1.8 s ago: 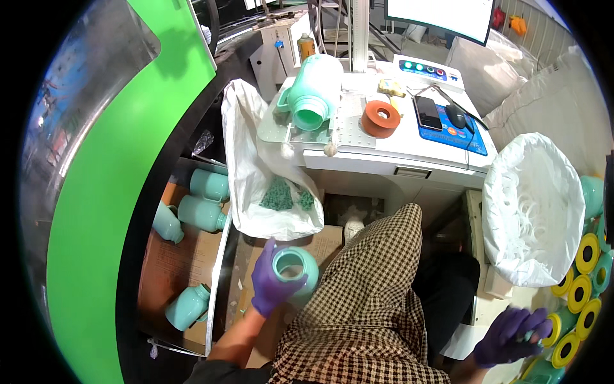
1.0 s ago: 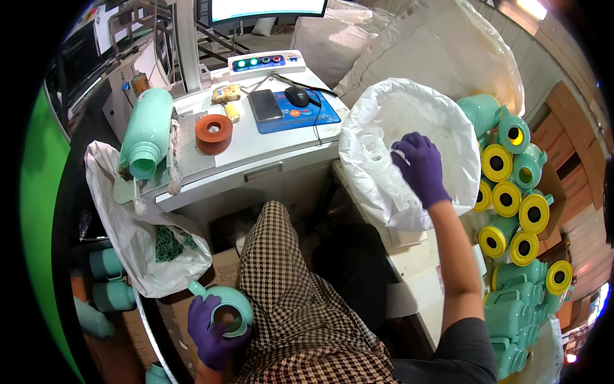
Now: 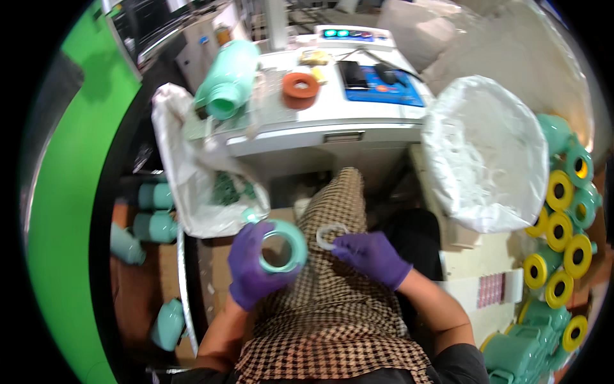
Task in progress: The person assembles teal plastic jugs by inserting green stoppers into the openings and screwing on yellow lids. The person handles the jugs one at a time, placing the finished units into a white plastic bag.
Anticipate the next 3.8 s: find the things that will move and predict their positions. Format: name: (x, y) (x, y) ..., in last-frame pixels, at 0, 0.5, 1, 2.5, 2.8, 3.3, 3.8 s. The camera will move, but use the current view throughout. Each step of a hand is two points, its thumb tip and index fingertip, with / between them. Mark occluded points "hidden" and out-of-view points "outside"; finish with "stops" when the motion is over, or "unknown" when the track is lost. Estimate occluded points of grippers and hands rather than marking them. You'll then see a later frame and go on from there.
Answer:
teal plastic jug: (280, 249) (268, 243) (256, 241) (341, 240) (341, 243) (342, 244) (190, 236)
white plastic ring: (332, 236) (288, 256) hidden hidden hidden hidden hidden
red and white sticker: hidden hidden hidden hidden (433, 253) (361, 216) hidden
left hand: (297, 262)/(273, 230) (299, 266)/(280, 226) (308, 266)/(296, 231) (312, 317)/(328, 317) (313, 313)/(335, 324) (321, 304)/(341, 315) (194, 292)/(170, 281)
right hand: (342, 256)/(338, 245) (299, 273)/(290, 262) (302, 268)/(294, 256) (477, 285)/(480, 286) (443, 254)/(444, 254) (370, 218)/(378, 213) (260, 154)/(244, 130)

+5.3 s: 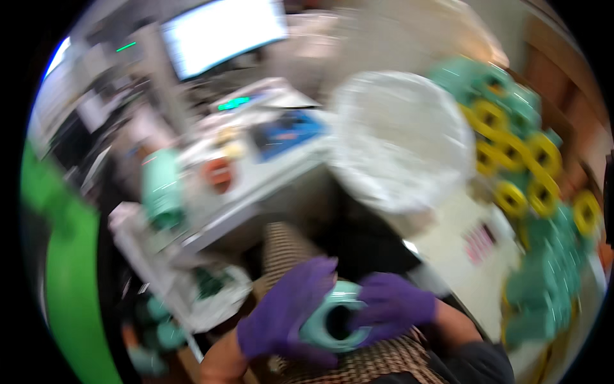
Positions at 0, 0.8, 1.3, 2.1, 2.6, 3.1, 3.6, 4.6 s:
teal plastic jug: (336, 317) (287, 263) (296, 268) (297, 257) (273, 286) (335, 270) (313, 282) (453, 189)
yellow round lid: hidden (521, 383) outside (489, 297) (426, 241) (407, 240) (384, 272) (519, 233)
left hand: (333, 355)/(337, 277) (239, 235)/(247, 222) (253, 245)/(262, 235) (266, 263)/(266, 246) (237, 308)/(219, 291) (256, 274)/(271, 267) (236, 284)/(249, 268) (334, 274)/(339, 251)
right hand: (361, 342)/(352, 328) (531, 373)/(535, 371) (500, 382)/(502, 382) (497, 305)/(504, 273) (414, 262)/(419, 236) (419, 269)/(415, 227) (412, 256)/(396, 239) (509, 233)/(529, 214)

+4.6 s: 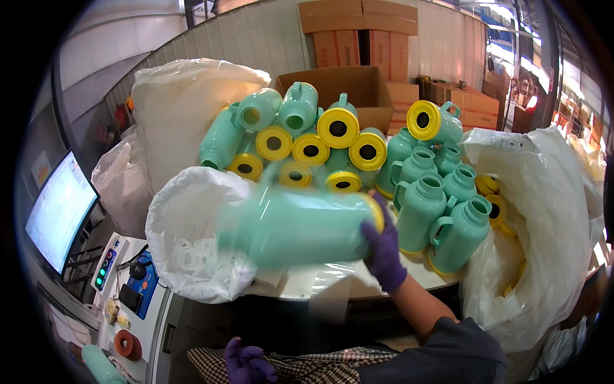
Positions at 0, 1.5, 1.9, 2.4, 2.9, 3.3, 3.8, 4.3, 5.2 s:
teal plastic jug: (296, 227) hidden hidden hidden hidden hidden hidden hidden (342, 148)
yellow round lid: (372, 217) hidden hidden hidden hidden hidden hidden hidden (355, 153)
left hand: (245, 358)/(240, 338) outside outside outside unknown
right hand: (356, 229)/(375, 191) (317, 243)/(314, 243) (273, 283)/(270, 280) (280, 302)/(276, 299) (276, 329)/(268, 328) outside outside outside outside

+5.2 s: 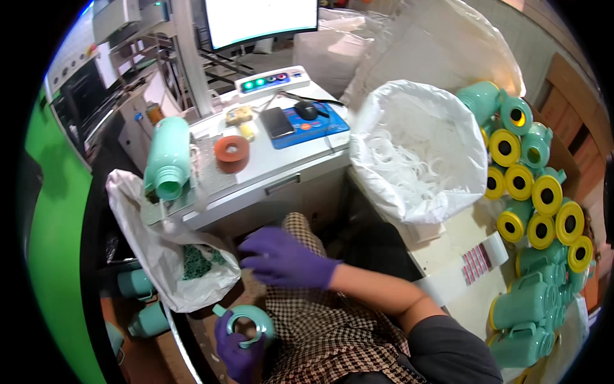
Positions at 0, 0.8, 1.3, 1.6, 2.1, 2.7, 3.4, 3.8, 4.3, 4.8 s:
teal plastic jug: (169, 156) (169, 156) (169, 156) (169, 156) (169, 156) (169, 156) (169, 156) (169, 156) (178, 151) (364, 305)
teal plastic jug: (248, 326) (251, 301) (244, 300) (247, 303) (281, 279) (307, 284) (318, 288) (279, 286) (134, 311) (161, 165)
red and white sticker: hidden hidden hidden hidden hidden hidden (330, 257) (261, 243) hidden hidden
left hand: (265, 339)/(248, 338) (263, 316)/(228, 292) (295, 310)/(274, 283) (297, 311)/(274, 283) (295, 318)/(291, 302) (313, 345)/(318, 343) (325, 348)/(344, 340) (290, 347)/(290, 332) (162, 373)/(142, 365) (194, 201)/(172, 183)
right hand: (261, 274)/(247, 262) (387, 176)/(390, 167) (291, 309)/(282, 307) (296, 316)/(286, 313) (343, 308)/(342, 295) (467, 274)/(471, 273) (335, 247)/(341, 250) (334, 207)/(345, 184) (189, 204)/(185, 191) (422, 294)/(423, 269)

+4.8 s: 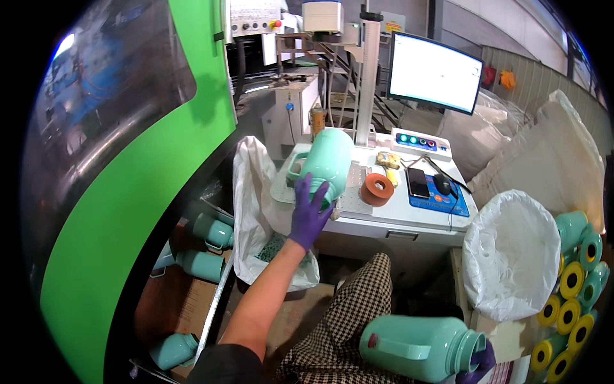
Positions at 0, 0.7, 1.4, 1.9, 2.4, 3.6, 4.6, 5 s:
teal plastic jug: (420, 348) (413, 342) (412, 320) (390, 312) (438, 327) (446, 353) (542, 329) (559, 309)
yellow round lid: hidden hidden hidden hidden hidden outside (513, 336) hidden
left hand: (333, 207)/(326, 183) (388, 249)/(385, 203) (417, 275)/(412, 260) (358, 260)/(369, 259) (396, 278)/(411, 286) (403, 303)/(409, 304) (464, 380)/(494, 355) (347, 330)/(352, 319)
right hand: (459, 362)/(469, 347) (410, 372)/(434, 354) unknown

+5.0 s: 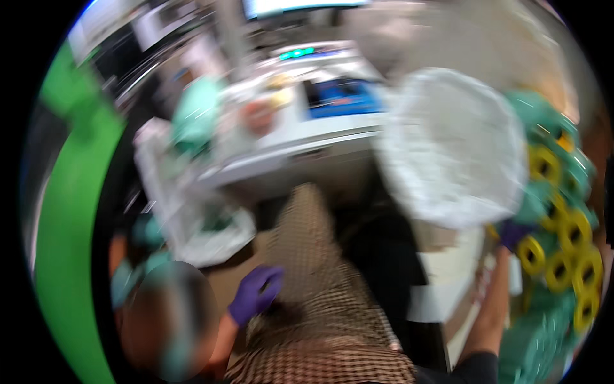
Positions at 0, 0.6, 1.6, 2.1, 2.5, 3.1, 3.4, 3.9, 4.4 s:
teal plastic jug: hidden (151, 270) (152, 283) (159, 274) (310, 268) (322, 270) (333, 280) (339, 284) (344, 284)
white tissue: hidden hidden hidden hidden hidden hidden hidden (453, 252) (508, 241)
left hand: (278, 285)/(279, 272) (176, 277)/(174, 270) (174, 301)/(167, 298) (141, 293)/(139, 280) (311, 334)/(308, 324) (253, 232)/(255, 212) (325, 216)/(335, 220) (332, 217)/(341, 221) (347, 220)/(353, 225)
right hand: (511, 212)/(533, 217) (436, 246)/(447, 234) (398, 256)/(393, 248) (352, 280)/(346, 261) (336, 284)/(356, 240) (346, 291)/(360, 249) (415, 265)/(432, 249) (445, 265)/(461, 247) (509, 242)/(512, 239)

